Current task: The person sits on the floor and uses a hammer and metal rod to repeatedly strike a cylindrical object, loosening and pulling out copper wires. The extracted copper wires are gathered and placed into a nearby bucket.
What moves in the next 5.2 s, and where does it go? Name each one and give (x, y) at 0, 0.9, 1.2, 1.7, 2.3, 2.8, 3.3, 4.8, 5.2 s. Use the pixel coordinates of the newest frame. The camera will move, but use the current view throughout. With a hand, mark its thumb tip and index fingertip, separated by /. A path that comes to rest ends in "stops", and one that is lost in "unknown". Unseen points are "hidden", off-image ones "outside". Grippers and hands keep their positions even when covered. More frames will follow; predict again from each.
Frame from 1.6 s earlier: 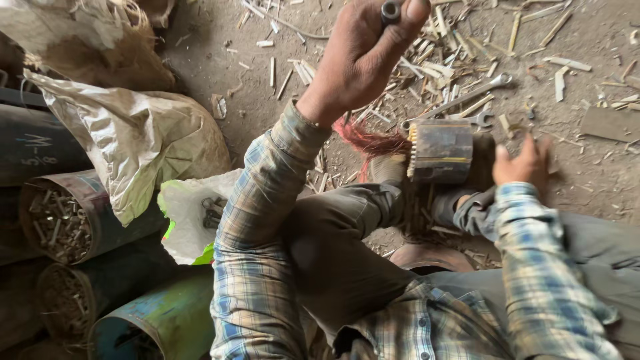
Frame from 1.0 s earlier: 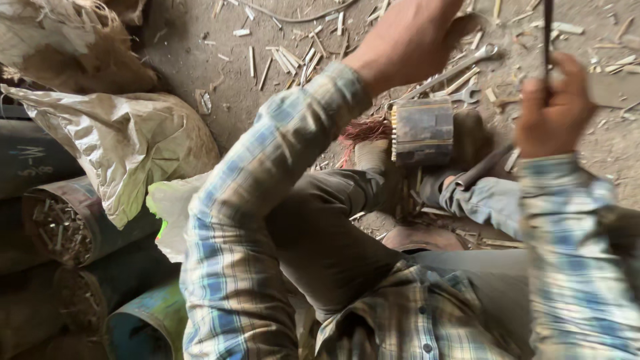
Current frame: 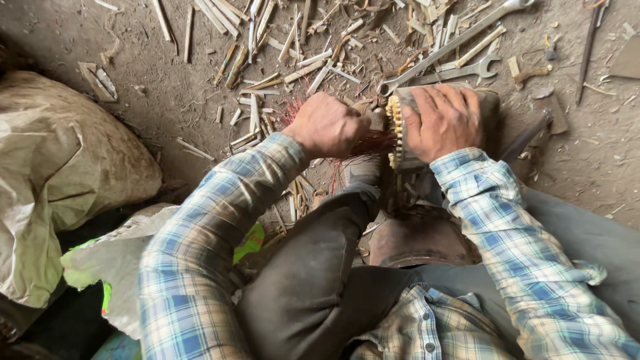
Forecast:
cylindrical metal motor stator: (430, 126) (430, 126) (428, 127) (428, 125) (431, 146) (431, 146) (431, 146) (429, 135) (430, 126)
metal-handled hammer: (526, 138) (526, 138) (526, 138) (526, 138) (526, 138) (526, 138) (526, 138) (521, 133) (502, 143)
bundle of copper wires: (365, 145) (321, 127) stops
left hand: (356, 118)/(352, 127) (369, 78)/(337, 81) (374, 94)/(347, 101) (344, 46)/(345, 55) (391, 106)/(370, 129) outside unknown
right hand: (407, 103)/(414, 89) (401, 123)/(408, 104) (399, 125)/(407, 106) (400, 122)/(408, 103) (549, 84)/(571, 51) outside (440, 256)/(435, 227) (490, 120)/(536, 108) (486, 127)/(489, 127)

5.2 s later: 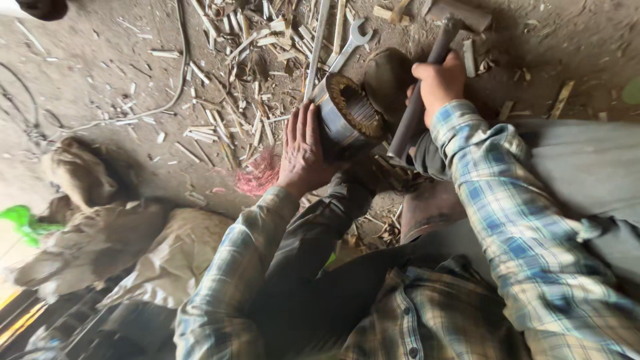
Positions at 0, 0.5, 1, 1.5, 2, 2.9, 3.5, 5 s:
metal-handled hammer: (430, 75) (451, 93) (466, 85) (430, 112) (408, 127) (507, 110) (478, 99) (429, 86)
left hand: (347, 162)/(308, 104) (314, 117)/(299, 97) (327, 133)/(309, 110) (319, 132)/(300, 112) (325, 131)/(307, 110) (327, 133)/(311, 109) (328, 134)/(309, 111) (314, 121)/(300, 101)
right hand: (416, 65)/(428, 58) (427, 127)/(445, 78) (454, 106)/(461, 102) (424, 132)/(433, 113) (400, 146)/(414, 110) (455, 124)/(478, 107) (445, 105)/(472, 90) (419, 108)/(434, 111)

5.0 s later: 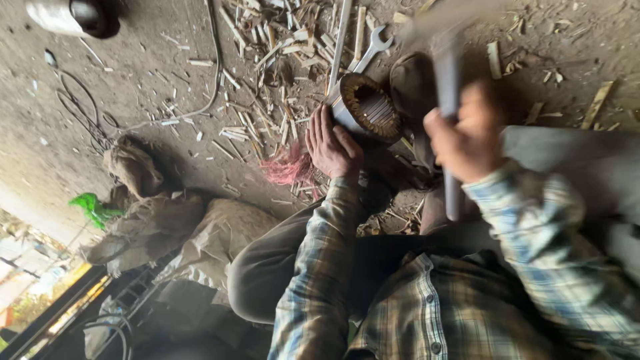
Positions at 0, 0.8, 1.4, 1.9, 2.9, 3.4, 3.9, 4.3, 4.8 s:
cylindrical metal motor stator: (363, 109) (356, 115) (347, 141) (337, 153) (330, 128) (330, 127) (330, 127) (327, 121) (324, 115)
metal-handled hammer: (449, 95) (512, 101) (482, 42) (472, 103) (450, 102) stops
bundle of copper wires: (287, 166) (287, 166) (287, 166) (287, 166) (328, 145) (325, 138) (317, 136) (313, 123) (281, 144)
left hand: (337, 125)/(324, 105) (347, 126)/(327, 104) (344, 104)/(330, 82) (251, 146)/(254, 138) (324, 153)/(319, 157) (318, 151)/(316, 149) (323, 156)/(313, 141) (322, 147)/(297, 115) (313, 128)/(313, 118)
right hand: (440, 116)/(455, 118) (474, 95)/(478, 89) (462, 81)/(499, 11) (455, 96)/(461, 50) (396, 141)/(347, 98) (394, 135)/(346, 81) (389, 131)/(340, 72) (380, 123)/(330, 67) (374, 112)/(324, 57)

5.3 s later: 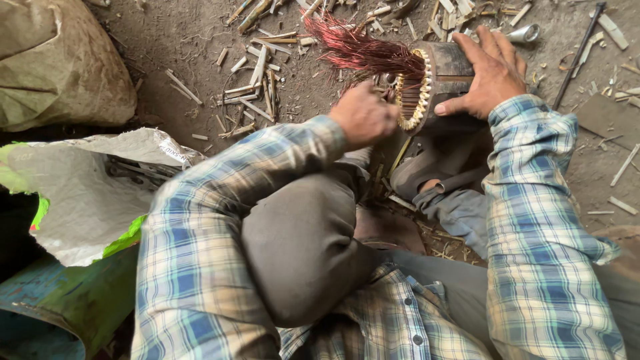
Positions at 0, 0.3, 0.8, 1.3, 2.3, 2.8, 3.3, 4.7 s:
cylindrical metal motor stator: (447, 84) (447, 85) (433, 122) (469, 157) (469, 157) (469, 157) (469, 157) (431, 87)
bundle of copper wires: (365, 52) (365, 52) (365, 52) (365, 52) (365, 52) (365, 52) hidden (357, 2)
thin copper wire strands: (392, 105) (349, 109) (290, 184) (567, 326) hidden hidden hidden hidden
left hand: (380, 122)/(371, 120) (328, 136)/(329, 131) (256, 197)/(259, 185) (563, 359)/(547, 318) (614, 274)/(622, 241) outside (565, 164)/(545, 154) (430, 49)/(459, 21)
right hand: (437, 118)/(458, 36) (434, 122)/(453, 43) (426, 103)/(450, 48) (592, 317)/(607, 302) outside unknown

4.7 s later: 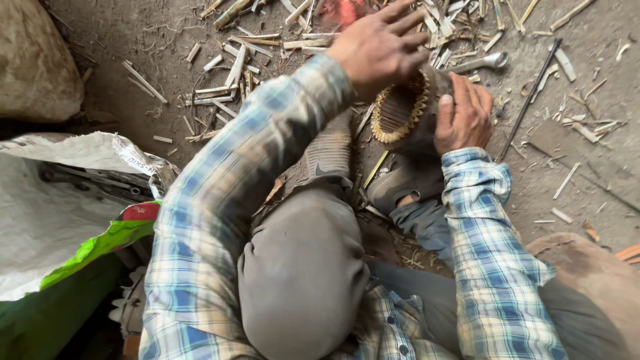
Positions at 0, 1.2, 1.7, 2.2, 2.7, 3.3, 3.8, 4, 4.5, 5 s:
cylindrical metal motor stator: (420, 108) (428, 113) (415, 126) (412, 128) (412, 127) (407, 125) stops
bundle of copper wires: (345, 12) (369, 51) (328, 95) (322, 95) (337, 99) (337, 99) (337, 99) (337, 99) (337, 99) (367, 131)
left hand: (413, 67)/(443, 43) (393, 94)/(396, 89) (354, 133)/(355, 133) (325, 135)/(336, 131) (327, 158)/(335, 128) (310, 158)/(319, 127) (360, 156)/(347, 154) (334, 146)/(316, 149) (329, 147)/(319, 150) (342, 119)/(326, 111)
right hand: (446, 94)/(453, 75) (438, 105)/(449, 85) (397, 130)/(418, 103) (390, 128)/(410, 104) (390, 124)/(408, 100) (389, 122)/(406, 98) (384, 120)/(404, 98) (385, 120)/(404, 99) (386, 120)/(405, 97) (402, 139)/(428, 106)

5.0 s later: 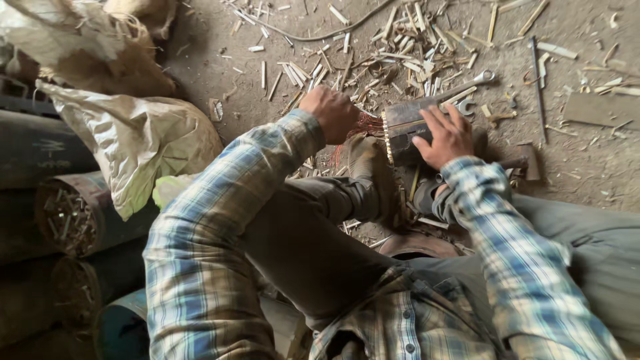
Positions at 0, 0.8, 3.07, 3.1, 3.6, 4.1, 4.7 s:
thin metal rod: (539, 90) (539, 90) (539, 90) (539, 90) (539, 76) (595, 89) (455, 137)
bundle of copper wires: (366, 124) hidden (345, 111) (345, 111) (345, 111) (327, 117) (329, 118)
left hand: (346, 119)/(335, 116) (516, 111)/(539, 112) (435, 107)/(437, 67) (427, 103)/(430, 63) (396, 86)/(384, 89) (366, 127)/(358, 139) (363, 131)/(359, 134)
right hand: (415, 140)/(425, 110) (540, 154)/(538, 97) outside outside (540, 119)/(553, 110) (633, 53)/(610, 65) (471, 144)/(483, 111)

